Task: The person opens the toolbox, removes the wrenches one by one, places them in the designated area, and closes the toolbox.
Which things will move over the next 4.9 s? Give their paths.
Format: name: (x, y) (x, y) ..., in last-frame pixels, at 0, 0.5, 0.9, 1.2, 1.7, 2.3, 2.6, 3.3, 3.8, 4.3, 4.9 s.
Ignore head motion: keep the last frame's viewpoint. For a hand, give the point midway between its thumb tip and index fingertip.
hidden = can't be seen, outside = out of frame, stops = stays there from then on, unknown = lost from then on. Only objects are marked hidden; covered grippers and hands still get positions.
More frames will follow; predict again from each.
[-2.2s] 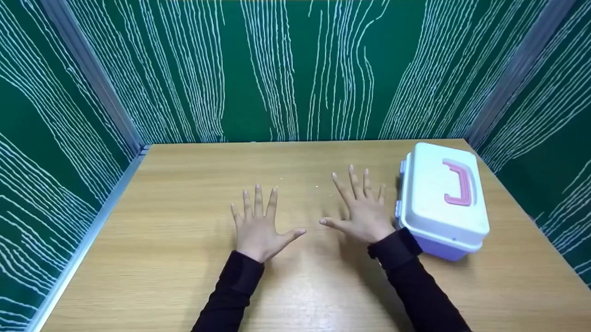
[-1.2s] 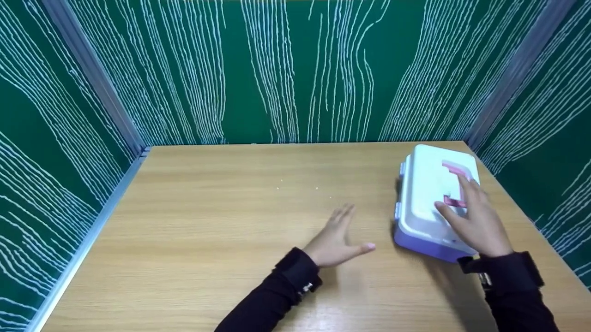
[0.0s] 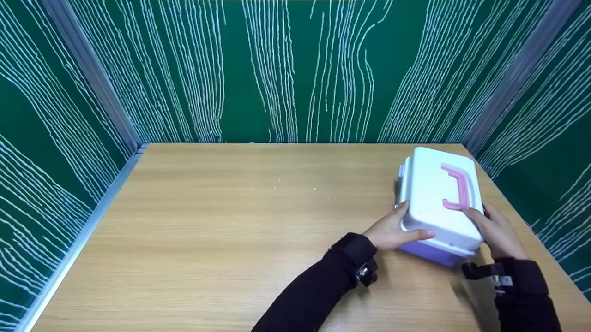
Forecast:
purple toolbox with white lid: (440, 206) (423, 203) (398, 200) (379, 200) (350, 201) (327, 208) (319, 213) stops
left hand: (430, 212) (416, 208) (383, 200) (363, 200) (333, 203) (309, 215) (301, 221) (314, 211) (354, 228) (355, 233) (356, 233)

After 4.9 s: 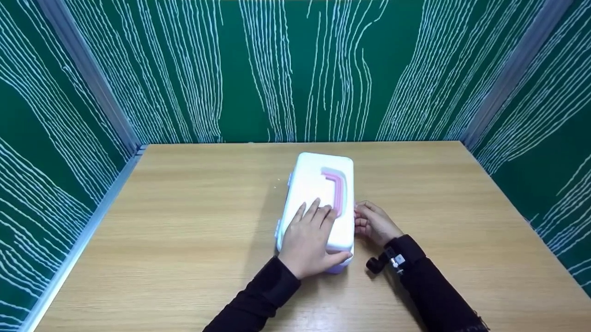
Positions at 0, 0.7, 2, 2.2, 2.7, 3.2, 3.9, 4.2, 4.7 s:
left hand: (355, 230) (356, 230) (355, 230) (355, 230) (355, 229) (368, 240) (363, 235) (355, 221) (344, 212)

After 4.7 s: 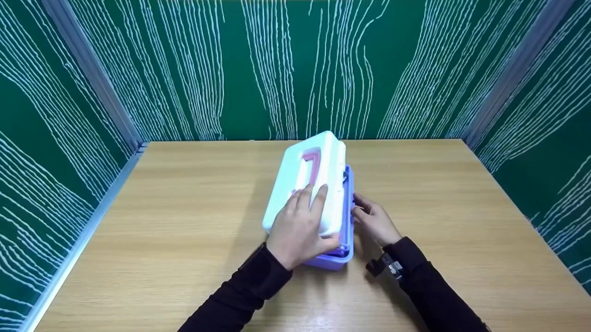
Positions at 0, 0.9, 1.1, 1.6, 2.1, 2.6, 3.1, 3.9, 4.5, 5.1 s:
purple toolbox with white lid: (312, 206) (312, 205) (309, 206) (299, 207) (291, 210) (287, 210) stops
left hand: (345, 209) (313, 190) (295, 183) (252, 182) (229, 189) (224, 208) (226, 221) (217, 212) (239, 165) (252, 194)

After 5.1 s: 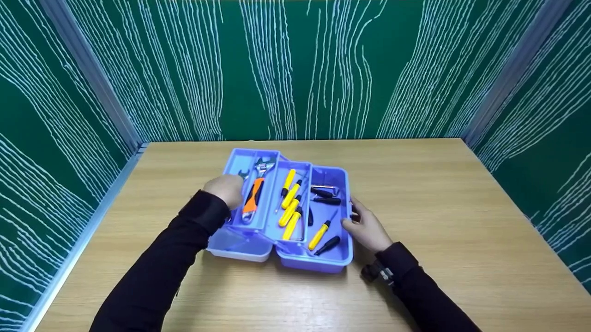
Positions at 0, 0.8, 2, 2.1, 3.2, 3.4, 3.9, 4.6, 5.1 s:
silver open-ended wrench: (235, 194) (234, 190) (268, 177) (290, 184) (330, 197) (343, 196) (387, 183) (405, 198) (400, 209)
left hand: (250, 194) (246, 194) (283, 175) (304, 186) (338, 211) (325, 205) (240, 181) (230, 196) (229, 198)
right hand: (357, 204) (358, 205) (353, 184) (341, 188) (340, 196) (353, 190) (395, 177) (411, 189) (406, 202)

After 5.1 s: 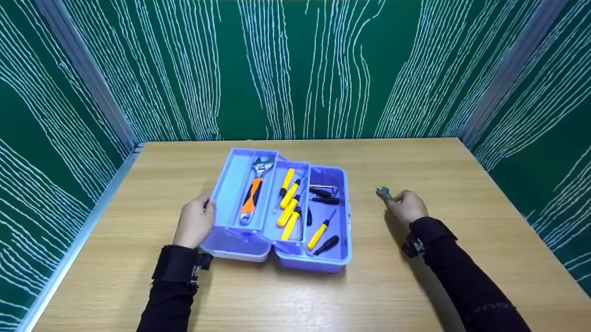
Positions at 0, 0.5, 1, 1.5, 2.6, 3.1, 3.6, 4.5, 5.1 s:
left hand: (227, 198) (227, 198) (227, 198) (227, 199) (226, 195) (257, 168) (271, 191) (273, 194) (269, 180)
right hand: (404, 201) (405, 206) (403, 218) (398, 196) (353, 203) stops

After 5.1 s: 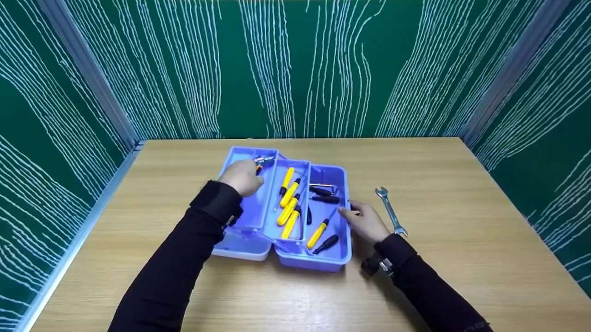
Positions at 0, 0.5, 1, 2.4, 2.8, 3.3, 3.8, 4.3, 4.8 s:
orange-handled adjustable wrench: (248, 179) (245, 174) (286, 178) (352, 190) (402, 179) (426, 190) (428, 203) (428, 206) (425, 209)
left hand: (269, 179) (266, 171) (300, 176) (319, 203) (253, 188) (220, 188) (227, 199) stops
right hand: (352, 204) (358, 197) (350, 184) (361, 185) (407, 174) (432, 184) (435, 195) (435, 206) (435, 213)

